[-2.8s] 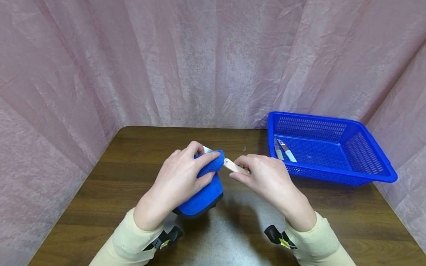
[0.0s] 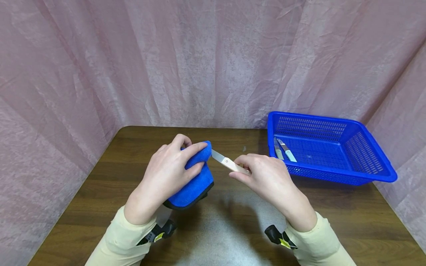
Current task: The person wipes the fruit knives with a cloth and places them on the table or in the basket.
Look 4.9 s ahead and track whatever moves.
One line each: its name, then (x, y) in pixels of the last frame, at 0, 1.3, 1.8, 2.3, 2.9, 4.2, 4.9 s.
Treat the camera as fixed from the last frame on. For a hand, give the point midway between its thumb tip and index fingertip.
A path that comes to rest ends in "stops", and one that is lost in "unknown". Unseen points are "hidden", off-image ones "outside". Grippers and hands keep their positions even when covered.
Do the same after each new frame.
blue cloth with dark edging: (190, 177) (184, 172) (185, 174) (190, 183) (194, 190) (205, 198) (207, 200)
fruit knife with cream handle: (227, 162) (227, 160) (237, 156) (255, 154) (281, 144) (305, 140) (301, 147)
left hand: (203, 153) (193, 147) (193, 151) (201, 160) (205, 169) (217, 175) (221, 178)
right hand: (230, 172) (231, 172) (240, 169) (259, 166) (285, 159) (305, 151) (299, 157)

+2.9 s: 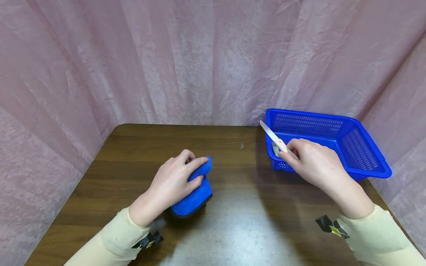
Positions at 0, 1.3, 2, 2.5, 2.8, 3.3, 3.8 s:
blue cloth with dark edging: (192, 189) (203, 197) (205, 199) stops
fruit knife with cream handle: (279, 143) (302, 137) (298, 144) (295, 147) stops
left hand: (203, 167) (215, 174) (219, 177) stops
right hand: (283, 157) (302, 148) (297, 154) (295, 156) (294, 158) (293, 158) (296, 155)

